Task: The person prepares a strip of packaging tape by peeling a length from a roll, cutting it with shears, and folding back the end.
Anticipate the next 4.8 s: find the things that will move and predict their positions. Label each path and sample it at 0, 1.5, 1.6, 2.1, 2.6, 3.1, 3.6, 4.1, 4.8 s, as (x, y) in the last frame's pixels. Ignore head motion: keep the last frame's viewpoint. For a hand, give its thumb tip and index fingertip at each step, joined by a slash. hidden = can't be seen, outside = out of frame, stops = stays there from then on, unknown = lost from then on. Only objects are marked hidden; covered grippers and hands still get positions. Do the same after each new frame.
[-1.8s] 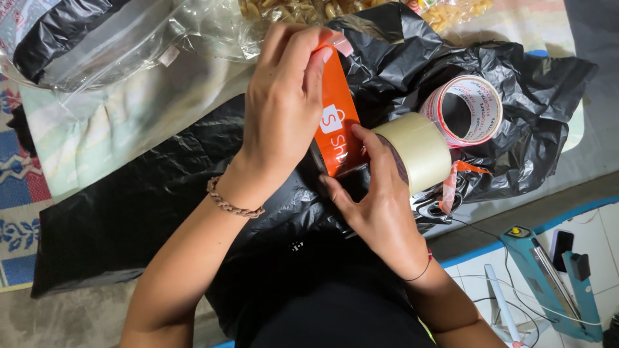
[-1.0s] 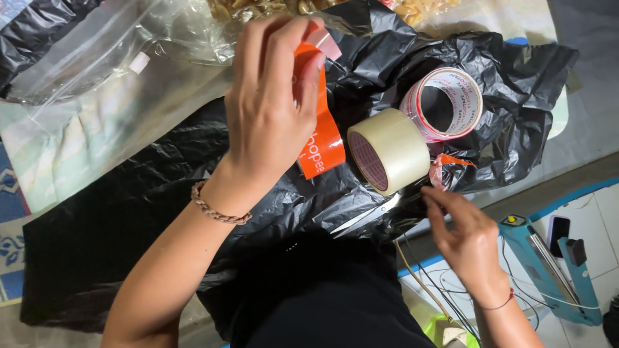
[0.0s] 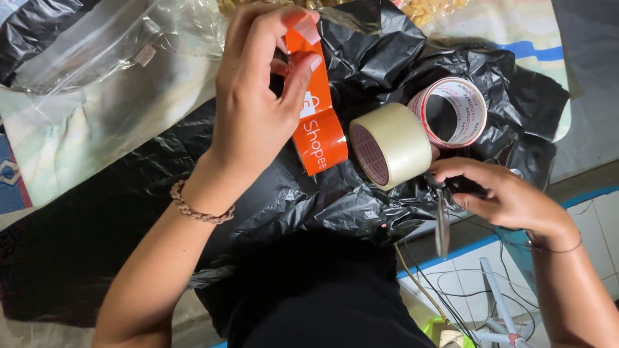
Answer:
orange Shopee tape roll with pulled-out strip: (320, 143) (314, 136) (311, 126) (313, 121) (274, 173) (276, 205) (263, 191) (280, 174) (288, 136)
black-handled scissors: (442, 198) (458, 137) (445, 142) (448, 143) hidden hidden hidden hidden hidden
left hand: (310, 49)/(308, 19) (303, 44)/(302, 16) (310, 43)/(306, 11) (298, 42)/(261, 10) (172, 113)/(62, 68) (21, 212)/(10, 197) outside outside (19, 241)/(36, 255)
right hand: (454, 198)/(434, 180) (443, 175)/(432, 140) (434, 182)/(425, 131) (469, 145)/(472, 128) (270, 196)/(303, 146) (316, 224)/(327, 169) (324, 184)/(305, 148) (330, 142)/(348, 91) (320, 113)/(282, 77)

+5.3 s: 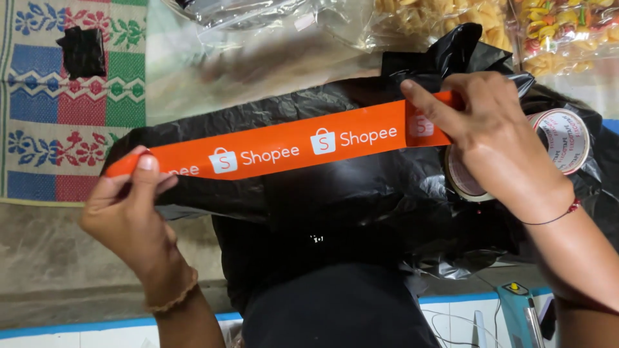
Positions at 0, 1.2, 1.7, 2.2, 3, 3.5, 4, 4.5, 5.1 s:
orange Shopee tape roll with pulled-out strip: (427, 126) (416, 122) (415, 124) (415, 124) (415, 123) (410, 127) (398, 130) (414, 119) (384, 133)
left hand: (147, 156)/(147, 165) (178, 154)/(173, 157) (183, 153)/(180, 158) (187, 154)/(179, 147) (187, 157)/(184, 147) (186, 156)/(183, 148) (186, 155)/(183, 148) (186, 156)/(183, 148) (186, 155)/(178, 149)
right hand: (462, 105)/(413, 80) (441, 110)/(395, 87) (442, 110)/(398, 86) (442, 110)/(399, 84) (436, 113)/(398, 86) (439, 122)/(391, 91) (419, 129)/(383, 98) (409, 125)/(382, 92) (404, 163)/(365, 113)

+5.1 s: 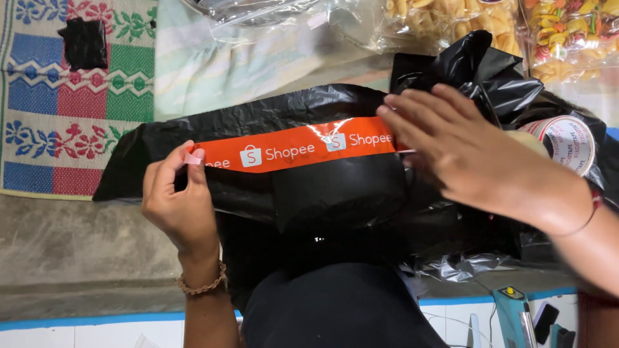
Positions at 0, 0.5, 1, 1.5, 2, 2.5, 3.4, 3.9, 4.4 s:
orange Shopee tape roll with pulled-out strip: (397, 133) (437, 126) (437, 125) (434, 126) (434, 127) (432, 127) (428, 126) stops
black-handled scissors: hidden (489, 113) (489, 113) (489, 113) hidden hidden (576, 146) (570, 189) (551, 186)
left hand: (195, 150)/(188, 144) (194, 151)/(188, 146) (194, 151)/(187, 145) (192, 152)/(185, 143) (233, 153)/(182, 134) (246, 151)/(189, 133) (246, 154)/(197, 135) stops
right hand: (415, 165)/(379, 113) (310, 219)/(294, 159) (282, 219)/(271, 156) (276, 223)/(264, 150) (272, 223)/(267, 150) (381, 263)/(374, 229) (616, 187)/(607, 190) (570, 190)/(548, 186) (519, 202)/(510, 165)

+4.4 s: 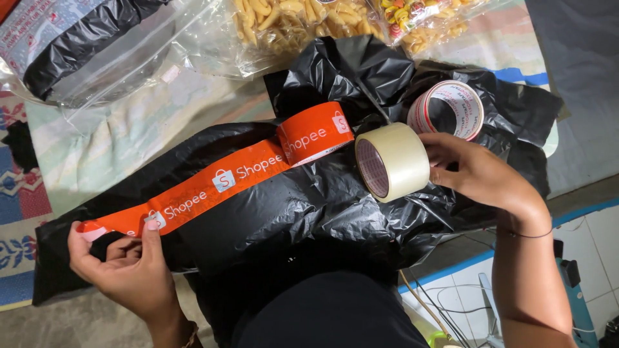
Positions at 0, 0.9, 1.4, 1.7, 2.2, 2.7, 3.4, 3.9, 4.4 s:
black-handled scissors: (432, 155) (510, 100) (506, 98) (504, 98) (503, 100) (502, 101) (503, 101) (522, 118) (537, 99)
left hand: (147, 222)/(80, 226) (147, 219)/(81, 223) (92, 242)/(71, 234) (104, 244)/(74, 238) (98, 254)/(72, 244) (127, 243)/(111, 238) (29, 317)/(17, 306) (447, 182)/(468, 169) (430, 174)/(445, 165)
right hand: (426, 174)/(410, 140) (545, 133)/(486, 107) (563, 134)/(492, 110) (555, 135)/(489, 107) (553, 136)/(501, 112) (553, 137)/(502, 116) (547, 137)/(483, 108) (517, 171)/(496, 119) (585, 141)/(501, 118)

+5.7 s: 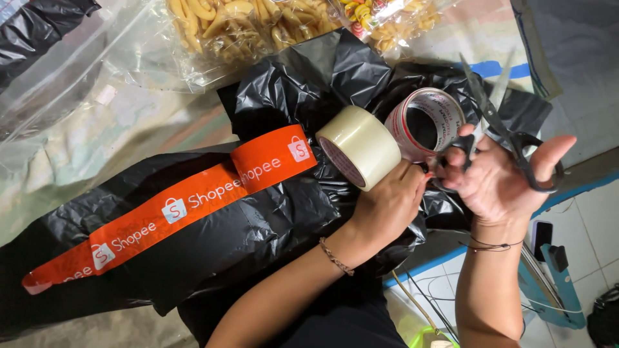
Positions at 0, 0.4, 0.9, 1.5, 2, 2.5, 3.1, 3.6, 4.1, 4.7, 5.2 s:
orange Shopee tape roll with pulled-out strip: (274, 159) (274, 159) (274, 159) (274, 159) (274, 159) (274, 159) (274, 159) (274, 159) (289, 156) (281, 161) (272, 168)
black-handled scissors: (490, 121) (573, 119) (464, 163) (487, 156) (482, 167) (511, 180) (541, 241) (242, 333) outside (71, 307) outside
parcel wrapped in black plastic: (198, 240) (198, 240) (198, 240) (198, 240) (198, 240) (198, 240) (198, 240) (198, 240) (218, 232) (235, 222) (226, 234)
crumpled orange tape scrap: (430, 174) (436, 176) (429, 171) (452, 159) (446, 184) (448, 193) (434, 188) stops
left hand: (424, 174)/(417, 181) (421, 185)/(420, 188) (409, 184)/(412, 189) (425, 192)/(419, 187) (431, 185)/(440, 177) (427, 192)/(436, 178) (417, 238)/(422, 238) (69, 294)/(77, 262) (49, 271)/(30, 267) (35, 284)/(34, 287) (33, 296)/(27, 270)
right hand: (569, 141)/(465, 134) outside/(527, 126) (431, 177)/(469, 159) (458, 156)/(490, 149) (446, 183)/(473, 161) (466, 189)/(504, 175) (545, 278)/(520, 198) outside/(234, 336) outside (74, 340)/(60, 297) (33, 322)/outside

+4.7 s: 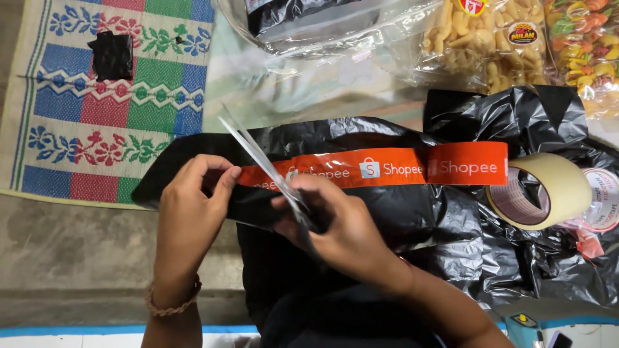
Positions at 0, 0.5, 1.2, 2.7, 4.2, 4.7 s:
black-handled scissors: (292, 201) (227, 175) (261, 157) (319, 147) (342, 155) (360, 148)
parcel wrapped in black plastic: (363, 198) (352, 205) (360, 204) (308, 213) (315, 210) (321, 209)
left hand: (235, 171)/(231, 173) (233, 179)/(226, 157) (243, 175)/(236, 138) (235, 179)/(214, 201) (247, 163)/(219, 164) (240, 154)/(215, 171)
right hand: (280, 229)/(291, 189) (242, 200)/(244, 167) (254, 188)/(262, 158) (302, 186)/(299, 153) (324, 188)/(324, 151) (343, 185)/(340, 153)

